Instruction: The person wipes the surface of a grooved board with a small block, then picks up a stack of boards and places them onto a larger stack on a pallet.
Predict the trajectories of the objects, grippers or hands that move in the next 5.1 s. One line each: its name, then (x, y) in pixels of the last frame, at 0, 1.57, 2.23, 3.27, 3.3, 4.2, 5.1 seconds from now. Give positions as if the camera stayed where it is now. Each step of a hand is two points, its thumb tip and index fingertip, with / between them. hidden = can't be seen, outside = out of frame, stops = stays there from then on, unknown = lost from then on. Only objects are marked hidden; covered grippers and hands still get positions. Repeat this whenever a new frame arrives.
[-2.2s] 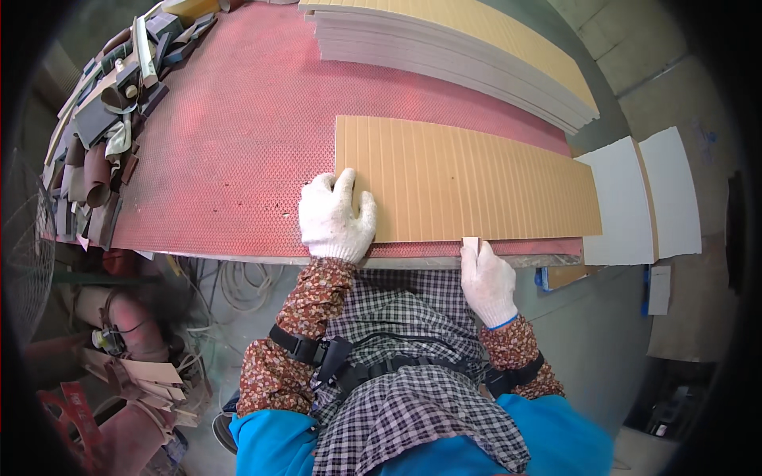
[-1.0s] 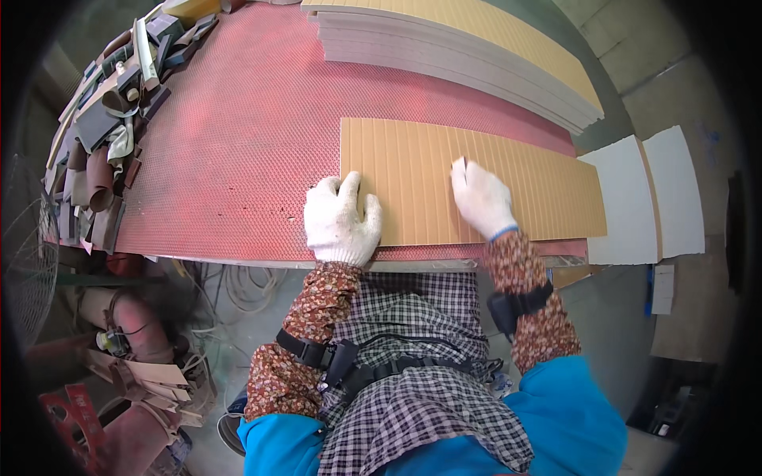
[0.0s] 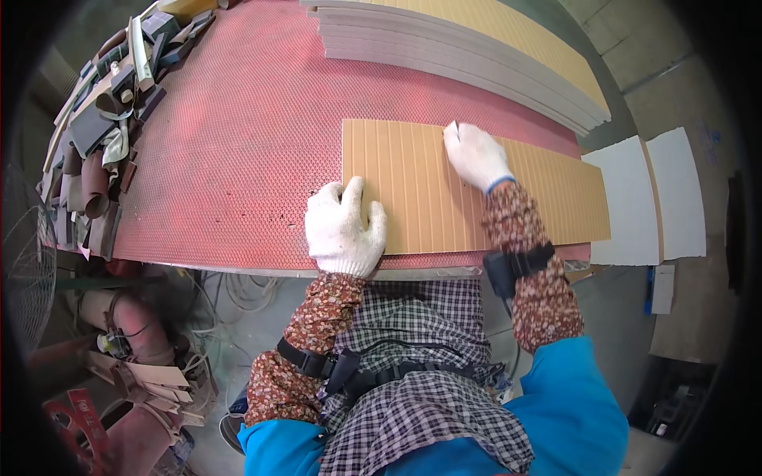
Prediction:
small pale sanding block: (456, 126) (451, 139) (451, 147) (446, 141) (443, 132) (440, 217) (483, 227)
tan grooved board: (489, 190) (490, 190) (488, 189) (490, 189) (489, 189) (485, 191) (536, 199)
left hand: (371, 207)/(354, 180) (374, 205)/(357, 178) (375, 204)/(359, 179) (374, 204)/(359, 179) (375, 205)/(359, 179) (375, 201)/(356, 177) (430, 219)/(417, 185)
right hand: (452, 135)/(457, 140) (446, 151)/(451, 164) (447, 158)/(452, 161) (438, 155)/(444, 163) (439, 141)/(444, 151) (437, 229)/(447, 229) (483, 234)/(487, 239)

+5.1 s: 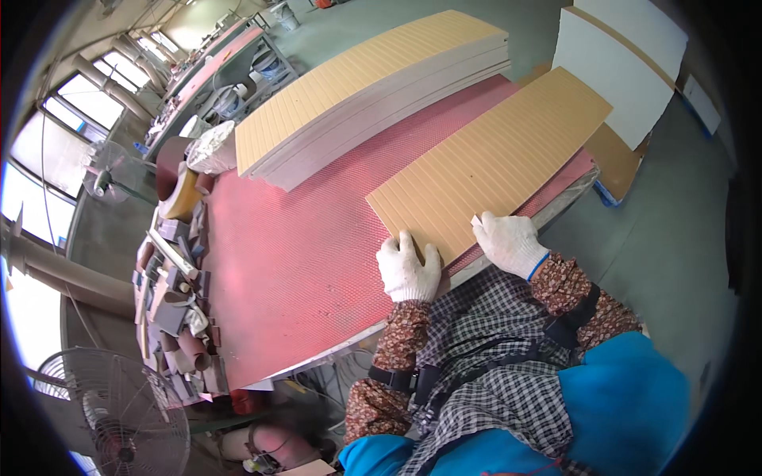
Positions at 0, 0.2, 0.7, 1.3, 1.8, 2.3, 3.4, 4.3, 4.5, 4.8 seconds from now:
small pale sanding block: (476, 221) (481, 224) (468, 220) (402, 146) (470, 224) (477, 246) (412, 204) (439, 209) (401, 166) (388, 156)
left hand: (429, 248)/(403, 231) (431, 249)/(406, 230) (432, 250)/(409, 232) (431, 248)/(410, 231) (430, 247)/(409, 231) (431, 247)/(409, 229) (407, 254)/(391, 238) (429, 248)/(410, 230) stops
right hand: (478, 228)/(489, 228) (483, 234)/(494, 233) (467, 223)/(481, 228) (412, 161)/(414, 163) (472, 231)/(484, 232) (477, 256)/(489, 253) (421, 221)/(426, 219) (440, 214)/(455, 223) (407, 172)/(416, 176) (399, 168)/(404, 168)

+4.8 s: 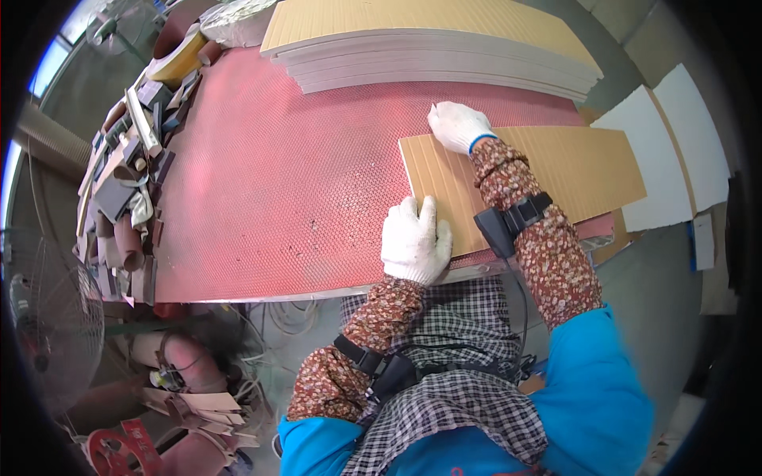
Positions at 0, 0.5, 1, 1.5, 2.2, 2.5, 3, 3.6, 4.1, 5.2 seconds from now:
small pale sanding block: (432, 108) (478, 221) (478, 250) (448, 128) (459, 172) (476, 243) (455, 205) (423, 109) (463, 226) (418, 107)
right hand: (439, 126)/(440, 129) (474, 233)/(479, 224) (475, 263)/(479, 246) (444, 134)/(454, 142) (458, 184)/(464, 182) (472, 255)/(476, 242) (452, 213)/(459, 212) (422, 120)/(430, 126) (458, 239)/(463, 232) (423, 119)/(426, 120)

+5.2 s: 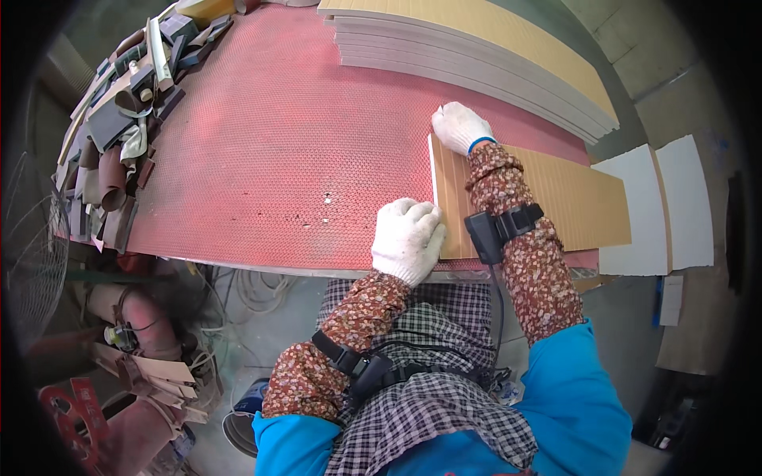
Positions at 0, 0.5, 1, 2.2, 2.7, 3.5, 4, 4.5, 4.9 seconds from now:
small pale sanding block: (439, 109) (450, 175) (445, 226) (315, 289) hidden hidden hidden hidden hidden
tan grooved board: (544, 203) (542, 203) (551, 205) (518, 210) (540, 208) (548, 202) (555, 208) (550, 194) (547, 187)
left hand: (440, 226)/(437, 213) (438, 222)/(435, 210) (434, 214)/(428, 198) (310, 287)/(313, 280) (329, 251)/(326, 244) (326, 250)/(324, 240) (317, 282)/(313, 272) (375, 254)/(379, 235) (419, 186)/(398, 164)
right hand: (442, 122)/(442, 124) (448, 187)/(452, 188) (442, 231)/(453, 239) (438, 230)/(455, 229) (440, 246)/(458, 252) (428, 248)/(448, 259) (419, 239)/(435, 246) (406, 224)/(418, 229) (402, 229)/(408, 223)

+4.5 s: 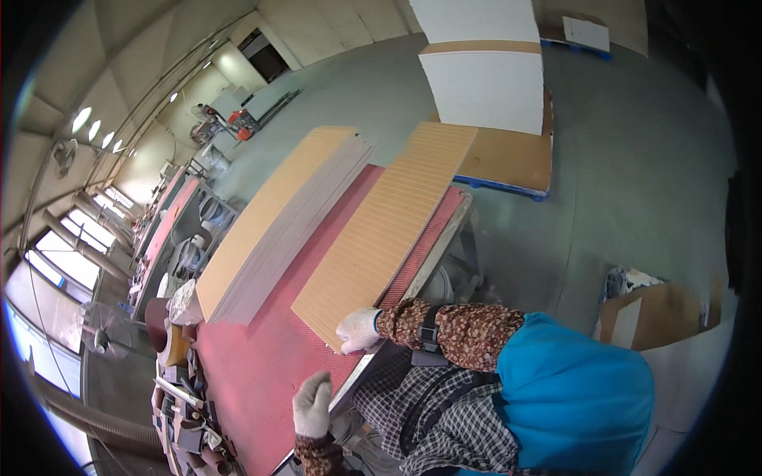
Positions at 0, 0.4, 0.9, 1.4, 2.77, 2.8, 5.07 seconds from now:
tan grooved board: (388, 223) (386, 220) (385, 225) (402, 240) (295, 234) (291, 236) (292, 227)
bundle of tan grooved boards with white edges: (274, 212) (274, 212) (274, 212) (274, 212) (274, 212) (274, 212) (288, 224)
left hand: (327, 387)/(326, 375) (329, 330)/(319, 329) (331, 337)/(314, 333) (336, 341)/(304, 338) (231, 334)/(226, 348) (224, 329)/(219, 343) (221, 330)/(232, 341)
right hand: (346, 351)/(362, 343) (343, 357)/(352, 348) (349, 362)/(355, 351) (424, 158)/(433, 146) (372, 125)/(389, 131) (367, 126)/(384, 132) (350, 135)/(370, 148)

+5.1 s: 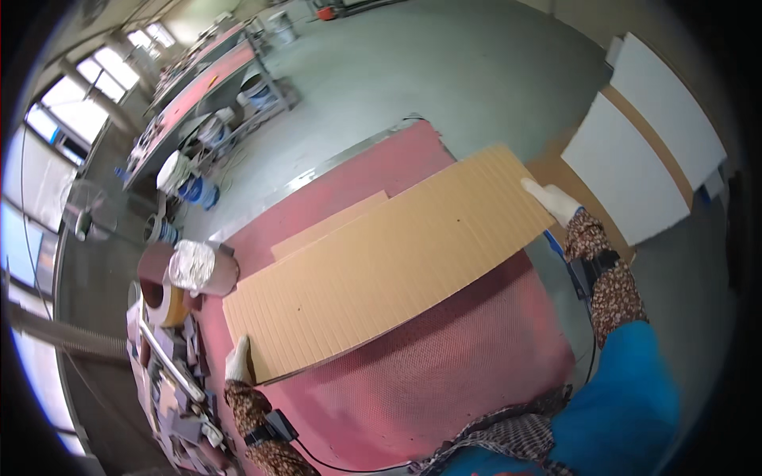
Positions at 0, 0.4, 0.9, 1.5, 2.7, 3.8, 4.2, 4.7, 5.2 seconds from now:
tan grooved board: (387, 264) (391, 259) (412, 268) (433, 262) (418, 300) (457, 369) (471, 403) (468, 397) (456, 401)
bundle of tan grooved boards with white edges: (388, 269) (390, 264) (405, 273) (423, 265) (416, 302) (441, 348) (462, 390) (455, 384) (446, 388)
left hand: (240, 337)/(249, 339) (237, 332)/(244, 332) (243, 307)/(261, 306) (281, 295)/(291, 298) (236, 365)/(255, 363) (228, 391)/(244, 383) (245, 422)/(241, 408) (232, 429)/(228, 412) (234, 430)/(248, 409)
right hand: (523, 183)/(524, 202) (520, 183)/(525, 206) (527, 227)/(534, 244) (533, 222)/(546, 249) (538, 219)/(538, 232) (596, 265)/(577, 262) (602, 288)/(573, 305) (612, 290)/(576, 291) (598, 292)/(572, 306)

